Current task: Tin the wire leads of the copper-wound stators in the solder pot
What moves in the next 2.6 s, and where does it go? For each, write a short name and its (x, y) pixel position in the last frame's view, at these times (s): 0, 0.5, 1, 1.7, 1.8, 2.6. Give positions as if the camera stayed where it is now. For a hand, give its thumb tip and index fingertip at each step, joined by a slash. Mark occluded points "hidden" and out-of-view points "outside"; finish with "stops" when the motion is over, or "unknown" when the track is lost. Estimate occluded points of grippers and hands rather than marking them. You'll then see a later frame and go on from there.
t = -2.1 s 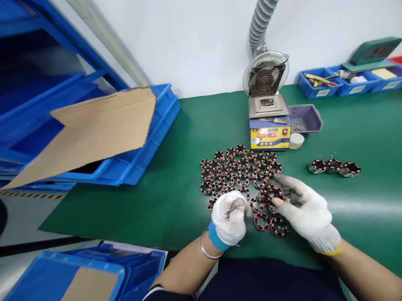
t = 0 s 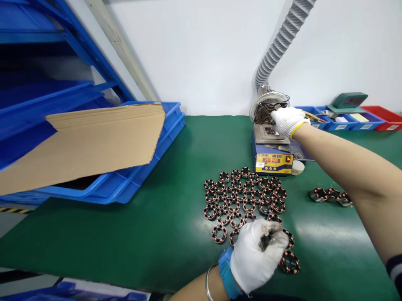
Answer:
copper-wound stator ring: hidden (267, 129) (238, 184) (274, 130) (278, 125) hidden
left hand: (280, 236)/(281, 231) (268, 211)/(257, 195) (241, 193)/(233, 185) (261, 204)/(255, 196) stops

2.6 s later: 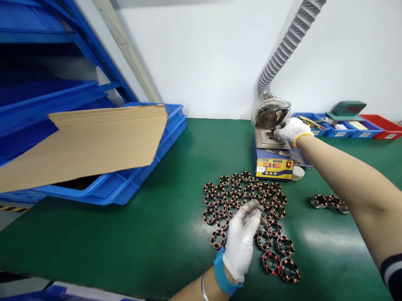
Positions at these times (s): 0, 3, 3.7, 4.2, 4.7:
copper-wound stator ring: (289, 270) (268, 232) (278, 223) (277, 225) (277, 210)
left hand: (258, 210)/(258, 203) (278, 245)/(278, 235) (275, 241)/(276, 249) (272, 229)/(268, 244) (274, 224)/(267, 228)

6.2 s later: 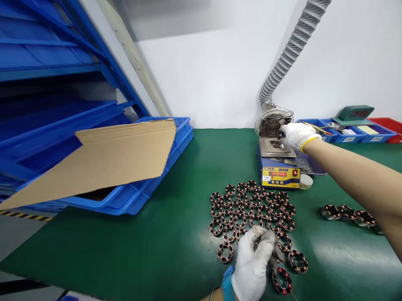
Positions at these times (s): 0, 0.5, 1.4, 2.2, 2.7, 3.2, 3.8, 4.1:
copper-wound stator ring: (282, 134) (263, 176) (278, 153) (282, 141) (284, 139) (307, 170) (369, 228) (394, 251)
left hand: (273, 233)/(271, 247) (260, 216)/(254, 206) (265, 224)/(260, 211) (267, 225)/(264, 214) (269, 225)/(266, 214) outside/(307, 271) (299, 289)/(307, 273) outside/(304, 271)
right hand: (279, 141)/(283, 134) (261, 175)/(261, 163) (276, 158)/(276, 150) (278, 145)/(281, 137) (281, 143)/(284, 134) (311, 173)/(313, 178) unknown

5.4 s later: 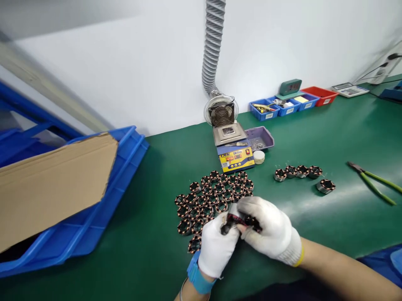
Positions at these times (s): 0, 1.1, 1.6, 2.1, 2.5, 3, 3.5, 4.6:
red-wound stator ring: (236, 219) (241, 210) (242, 191) (232, 119) (226, 120) (227, 113) (206, 188) hidden
left hand: (238, 224)/(237, 218) (231, 218)/(232, 229) (198, 212)/(206, 224) (224, 212)/(233, 224) (221, 209)/(231, 218) (219, 206)/(231, 213) (213, 201)/(211, 191) (211, 206)/(216, 196)
right hand: (244, 224)/(239, 208) (243, 213)/(242, 198) (243, 194)/(242, 181) (228, 118)/(240, 115) (226, 127)/(227, 117) (227, 120)/(228, 110) (211, 186)/(211, 169) unknown

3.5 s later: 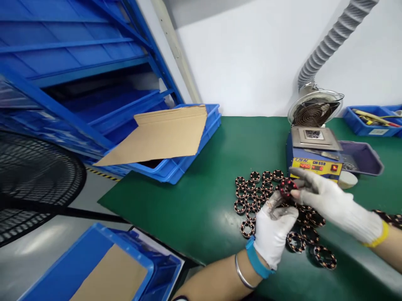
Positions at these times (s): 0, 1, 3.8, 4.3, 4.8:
red-wound stator ring: (288, 189) hidden outside outside outside
copper-wound stator ring: (324, 257) (324, 257) (328, 258) (306, 239) (308, 239)
left hand: (300, 208)/(286, 193) (293, 212)/(289, 202) (327, 270)/(332, 266) (312, 247)/(303, 219) (306, 245)/(315, 219)

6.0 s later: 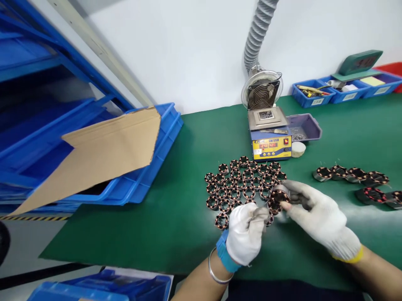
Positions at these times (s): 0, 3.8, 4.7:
copper-wound stator ring: (278, 199) (272, 105) hidden
right hand: (281, 202)/(281, 183) (268, 107)/(270, 98) unknown

